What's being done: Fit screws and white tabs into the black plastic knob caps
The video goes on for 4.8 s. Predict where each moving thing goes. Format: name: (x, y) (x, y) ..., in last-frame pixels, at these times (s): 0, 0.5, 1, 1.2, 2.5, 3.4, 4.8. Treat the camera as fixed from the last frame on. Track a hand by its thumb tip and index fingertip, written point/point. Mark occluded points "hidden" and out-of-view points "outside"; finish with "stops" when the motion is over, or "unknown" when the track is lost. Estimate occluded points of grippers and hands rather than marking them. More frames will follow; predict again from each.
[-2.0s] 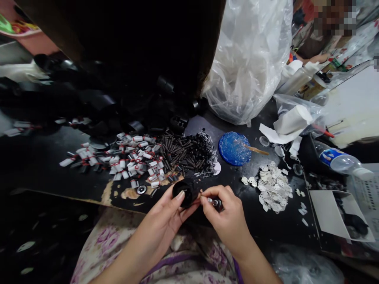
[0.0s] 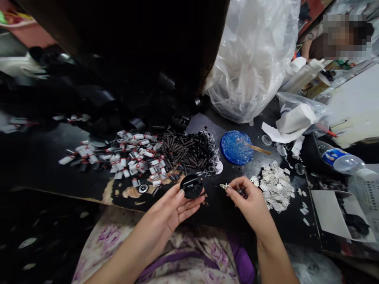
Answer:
black plastic knob cap: (192, 186) (182, 182) (187, 187) (191, 189) hidden hidden hidden
black plastic knob cap: hidden hidden hidden hidden hidden (116, 187) (139, 176)
flat white tab with holes: (224, 186) (195, 192) (196, 198) (195, 195) hidden hidden hidden
small dark metal-tipped tool: (242, 192) (207, 198) (209, 211) (207, 208) (175, 219) (154, 165) (165, 142)
left hand: (185, 187)/(192, 180) (177, 187)/(182, 186) (182, 192)/(183, 183) (185, 196)/(188, 186) (88, 127)/(90, 121) (108, 188)/(115, 180) (135, 174)/(137, 164)
right hand: (226, 187)/(227, 189) (204, 196)/(197, 194) (201, 203)/(194, 205) (203, 200)/(194, 201) (162, 219)/(152, 223) (145, 175)/(150, 169) (165, 147)/(168, 146)

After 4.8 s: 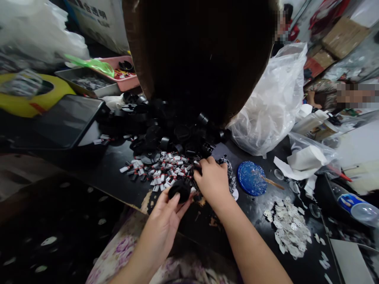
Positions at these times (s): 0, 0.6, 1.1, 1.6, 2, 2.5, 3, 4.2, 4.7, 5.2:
black plastic knob cap: (179, 192) (174, 189) (174, 190) (177, 192) (187, 195) (187, 198) (187, 192) (197, 210) (198, 199) (199, 200)
small dark metal-tipped tool: (197, 166) (194, 164) (200, 174) (217, 194) (215, 207) (216, 206) (213, 203) (223, 215) (268, 186) (270, 187)
left hand: (178, 189)/(178, 181) (174, 187)/(174, 180) (174, 188)/(174, 180) (177, 193)/(177, 187) (187, 194)/(189, 188) (189, 195)/(190, 193) (188, 193)/(188, 195) (198, 205)/(194, 197) (198, 197)/(194, 191) (200, 197)/(197, 192)
right hand: (197, 169)/(198, 169) (196, 168)/(193, 163) (201, 179)/(197, 175) (215, 197)/(211, 197) (214, 209)/(212, 208) (208, 204)/(205, 203) (209, 202)/(206, 203) (215, 214)/(217, 214) (263, 182)/(264, 183) (264, 183)/(264, 184)

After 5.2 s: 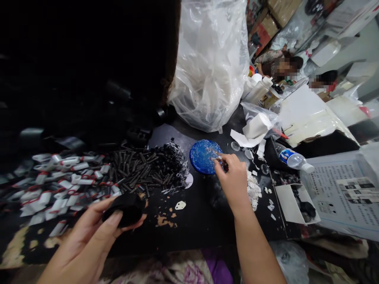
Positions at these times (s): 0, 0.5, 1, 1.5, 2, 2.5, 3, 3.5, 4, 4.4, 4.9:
black plastic knob cap: (126, 209) (150, 202) (149, 215) (127, 236) (95, 226) (111, 224) (109, 227) (107, 227) (113, 240) (114, 240) (110, 229)
small dark metal-tipped tool: (222, 163) (194, 195) (175, 213) (168, 209) (151, 209) (160, 220) (155, 225) (157, 229) (146, 237) (144, 236) (159, 218)
left hand: (124, 206)/(123, 199) (149, 201)/(152, 198) (141, 212)/(149, 202) (119, 234)/(128, 221) (96, 222)/(105, 210) (109, 220)/(116, 209) (105, 222)/(116, 212) (105, 224)/(115, 213) (111, 230)/(122, 217) (117, 231)/(125, 219) (112, 219)/(122, 213)
right hand: (216, 160)/(216, 162) (175, 192)/(176, 196) (160, 217)/(159, 211) (152, 213)/(147, 217) (143, 209)/(141, 210) (144, 217)/(133, 209) (143, 223)/(133, 223) (139, 225)/(131, 223) (126, 233)/(123, 236) (132, 231)/(127, 234) (143, 217)/(139, 220)

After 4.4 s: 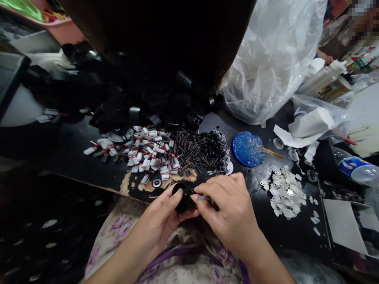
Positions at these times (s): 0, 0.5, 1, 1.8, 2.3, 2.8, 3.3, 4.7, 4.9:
black plastic knob cap: (184, 196) (179, 188) (177, 184) (182, 195) (183, 197) (184, 197) (184, 197) (174, 190) (185, 188)
small dark metal-tipped tool: (206, 200) (215, 190) (208, 194) (209, 196) (208, 203) (211, 201) (212, 201) (222, 187) (214, 174)
left hand: (187, 190)/(189, 184) (181, 181)/(186, 179) (177, 178)/(181, 177) (182, 189)/(183, 184) (184, 189)/(186, 183) (186, 189)/(189, 184) (187, 189)/(192, 183) (175, 191)/(174, 183) (187, 185)/(188, 179)
right hand: (197, 193)/(195, 194) (203, 186)/(201, 187) (195, 189)/(197, 187) (194, 191)/(193, 191) (194, 195)/(194, 196) (197, 193)/(196, 193) (197, 195)/(197, 194) (216, 192)/(212, 191) (217, 176)/(214, 176)

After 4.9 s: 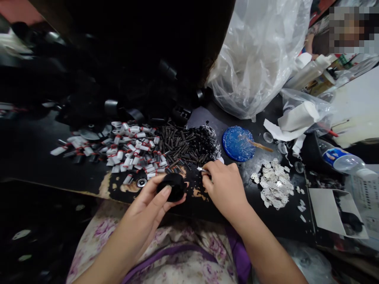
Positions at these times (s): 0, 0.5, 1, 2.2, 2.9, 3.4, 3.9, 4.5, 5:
black plastic knob cap: (172, 187) (166, 184) (171, 180) (184, 183) (180, 180) (188, 187) (181, 193) hidden hidden
flat white tab with holes: hidden hidden hidden (210, 185) (192, 192) (191, 189) (184, 195) hidden hidden
small dark metal-tipped tool: (204, 170) (196, 177) (199, 186) (220, 185) (208, 204) (201, 206) (197, 214) (184, 207) (174, 180)
left hand: (174, 183)/(175, 177) (167, 180)/(171, 173) (171, 178)/(176, 172) (177, 185)/(184, 177) (176, 183)/(181, 179) (186, 191)/(188, 184) (182, 194)/(180, 189) (95, 116)/(75, 90) (159, 183)/(167, 159)
right hand: (207, 172)/(204, 172) (199, 176)/(199, 179) (195, 185)/(193, 189) (215, 185)/(213, 186) (197, 197)/(193, 197) (196, 193)/(192, 195) (185, 207)/(180, 212) (173, 205)/(163, 211) (145, 194)/(161, 177)

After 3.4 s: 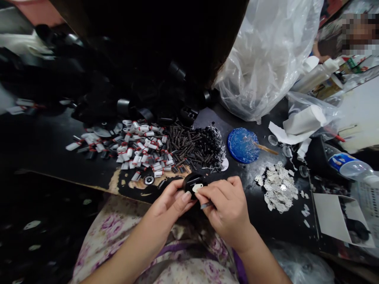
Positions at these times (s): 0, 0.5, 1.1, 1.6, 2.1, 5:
black plastic knob cap: (194, 185) (187, 191) hidden hidden hidden hidden
black plastic knob cap: hidden hidden hidden (160, 177) (135, 172) hidden
flat white tab with holes: (197, 188) (190, 193) hidden hidden hidden hidden
small dark metal-tipped tool: (207, 205) (203, 212) (190, 206) (181, 178) (177, 154) (254, 152)
left hand: (193, 189)/(194, 183) (189, 193)/(186, 187) (108, 113)/(92, 88) (166, 181)/(175, 157) (130, 166)/(140, 159) unknown
right hand: (201, 192)/(198, 193) (190, 205)/(186, 209) (179, 203)/(170, 208) (154, 190)/(169, 175) (170, 159)/(168, 156) (254, 148)/(252, 149)

